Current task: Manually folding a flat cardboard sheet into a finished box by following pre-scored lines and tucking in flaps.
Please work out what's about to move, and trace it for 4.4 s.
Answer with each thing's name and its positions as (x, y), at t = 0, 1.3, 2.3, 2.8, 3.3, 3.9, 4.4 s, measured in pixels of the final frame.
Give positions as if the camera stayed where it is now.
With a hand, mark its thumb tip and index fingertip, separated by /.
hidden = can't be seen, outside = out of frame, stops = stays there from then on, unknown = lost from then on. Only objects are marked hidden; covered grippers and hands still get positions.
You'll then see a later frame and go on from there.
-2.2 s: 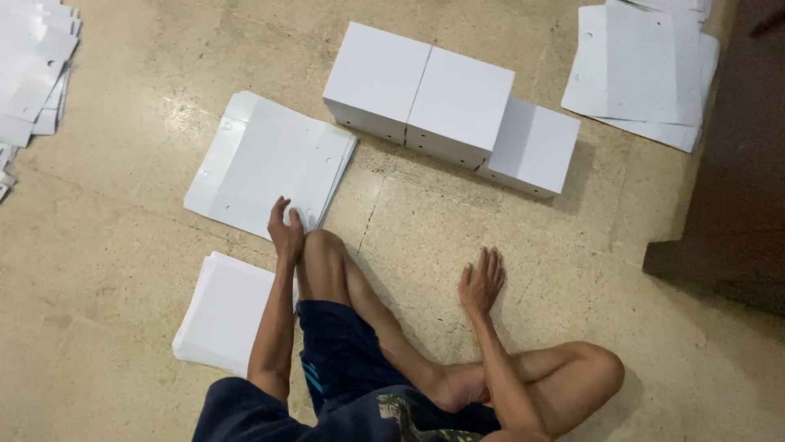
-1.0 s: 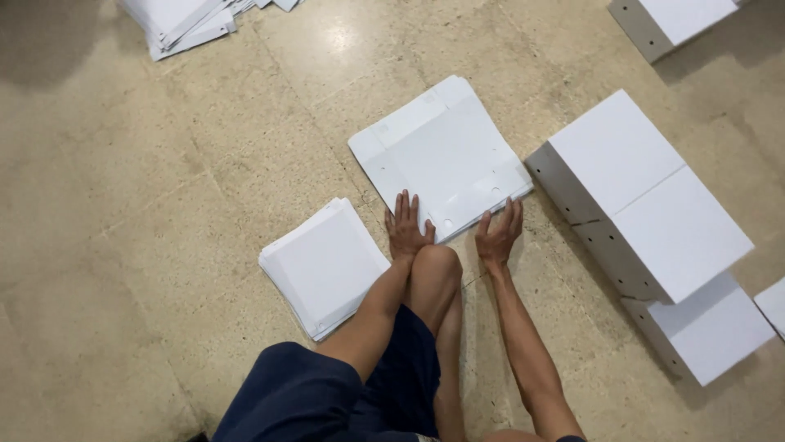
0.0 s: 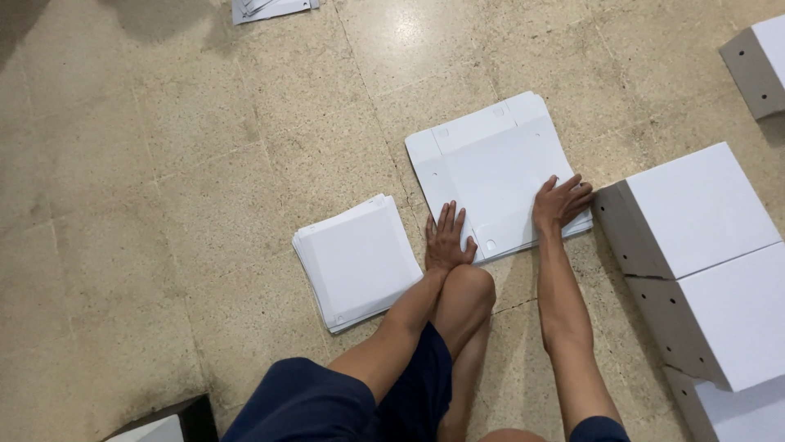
white and grey cardboard box blank: (497, 177) (494, 174) (494, 173) (493, 172) (488, 173) (483, 176) (441, 174)
right hand: (552, 176)/(575, 176) (547, 173)/(553, 160) (546, 180)/(553, 163) (547, 178)/(553, 163) (546, 173)/(549, 159) (551, 177)/(553, 172) (483, 201)/(485, 197)

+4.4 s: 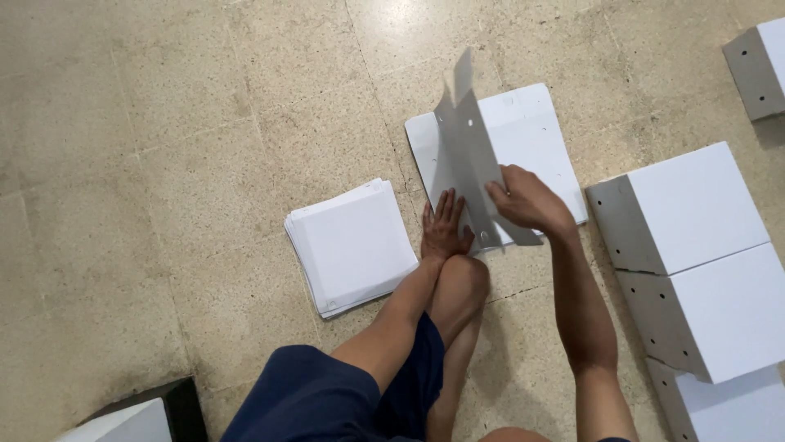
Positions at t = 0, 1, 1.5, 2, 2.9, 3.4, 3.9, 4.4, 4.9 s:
white and grey cardboard box blank: (464, 160) (407, 219) (454, 233) (523, 254) (659, 355) (577, 370) (563, 370) (564, 381) (570, 395)
left hand: (466, 228)/(462, 196) (460, 231)/(450, 199) (451, 226)/(448, 196) (443, 225)/(448, 199) (460, 228)/(449, 193) (467, 220)/(460, 184) (476, 218)/(470, 183) (472, 207)/(471, 183) (500, 287)/(506, 262)
right hand: (494, 189)/(495, 185) (530, 272)/(508, 259) (567, 315)/(559, 322) (606, 357)/(593, 363) outside outside/(565, 423) (503, 431)/(513, 404) (501, 438)/(520, 414) (498, 427)/(526, 417)

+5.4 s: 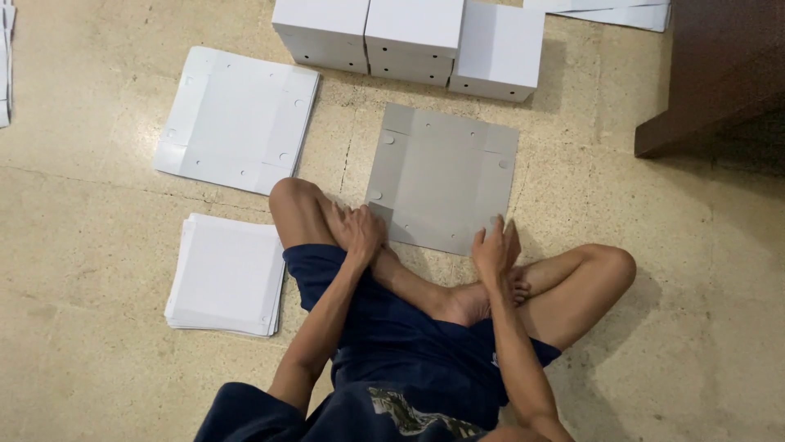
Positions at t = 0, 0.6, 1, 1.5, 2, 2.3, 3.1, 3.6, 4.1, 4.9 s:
left hand: (367, 210)/(368, 215) (416, 238)/(414, 225) (423, 237)/(419, 230) (442, 248)/(428, 228) (443, 238)/(428, 229) (440, 241)/(430, 230) (448, 240)/(438, 215) (452, 233)/(444, 197) (455, 233)/(451, 187) (455, 231)/(456, 191)
right hand: (484, 229)/(502, 213) (483, 236)/(509, 228) (487, 223)/(496, 221) (459, 227)/(455, 227) (481, 219)/(491, 216) (489, 218)/(513, 210) (490, 214)/(505, 208) (492, 212)/(505, 204) (495, 198)/(492, 195) (449, 209)/(464, 198)

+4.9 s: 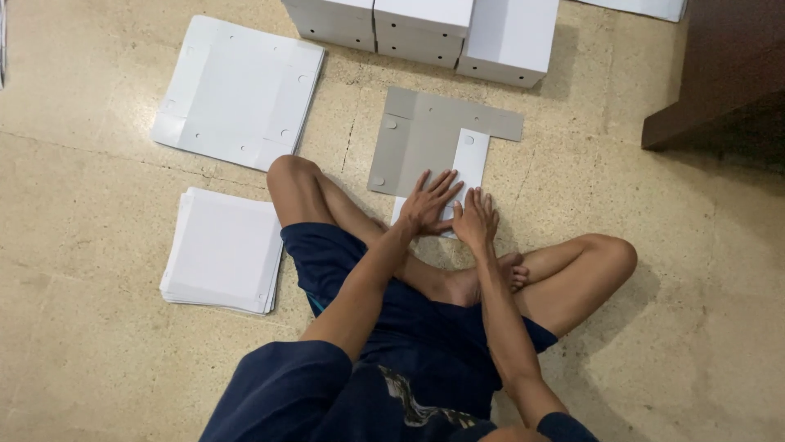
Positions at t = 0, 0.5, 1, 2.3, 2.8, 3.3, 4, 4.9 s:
right hand: (455, 201)/(470, 191) (463, 164)/(475, 155) (466, 145)/(477, 134) (452, 208)/(465, 205) (464, 174)/(472, 167) (469, 149)/(480, 139) (469, 158)/(479, 145) (457, 202)/(466, 193)

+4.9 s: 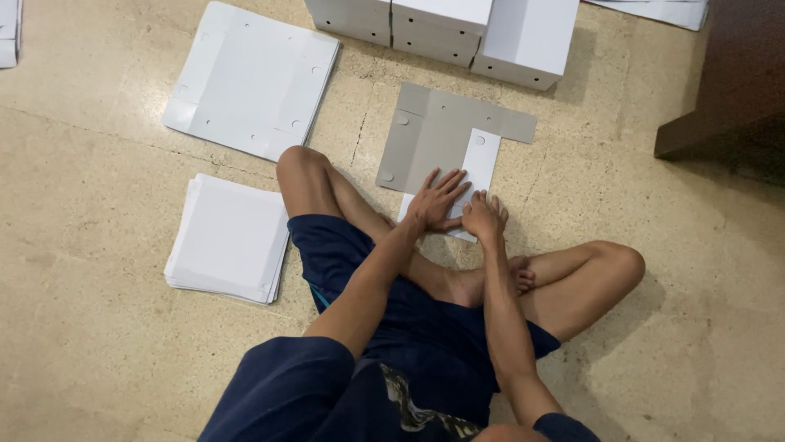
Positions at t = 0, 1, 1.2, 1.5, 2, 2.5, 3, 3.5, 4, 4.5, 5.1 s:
right hand: (468, 203)/(477, 194) (482, 160)/(489, 145) (479, 183)/(485, 170) (466, 219)/(474, 207) (470, 197)/(475, 185) (482, 154)/(490, 142) (486, 171)/(490, 146) (474, 234)/(475, 209) (473, 192)/(482, 173) (486, 164)/(489, 140) (487, 174)/(487, 146)

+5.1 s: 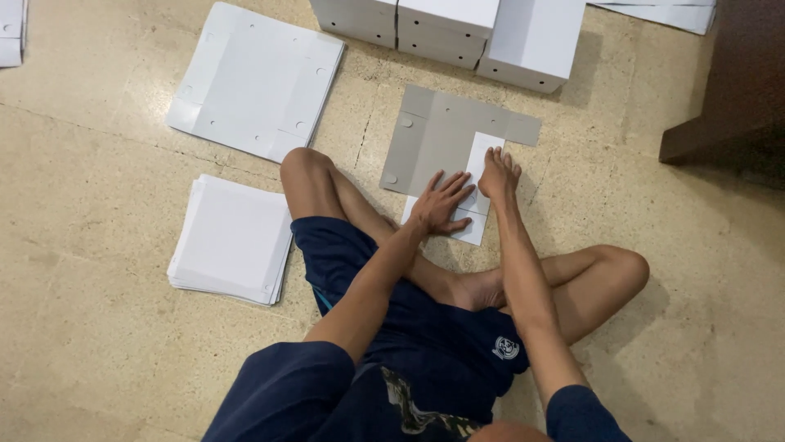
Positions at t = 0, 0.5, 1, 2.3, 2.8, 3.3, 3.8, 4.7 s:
white and grey cardboard box blank: (453, 161) (452, 168) (452, 170) (466, 176) (468, 169) (469, 172) (468, 174) (465, 180)
left hand: (470, 222)/(476, 186) (459, 227)/(467, 181) (457, 241)/(470, 184) (426, 210)/(434, 177) (436, 169)/(447, 138) (432, 173)/(446, 136) (428, 213)/(439, 153) (425, 251)/(443, 182)
right hand: (492, 178)/(493, 150) (457, 206)/(477, 182) (448, 223)/(465, 184) (434, 221)/(446, 189) stops

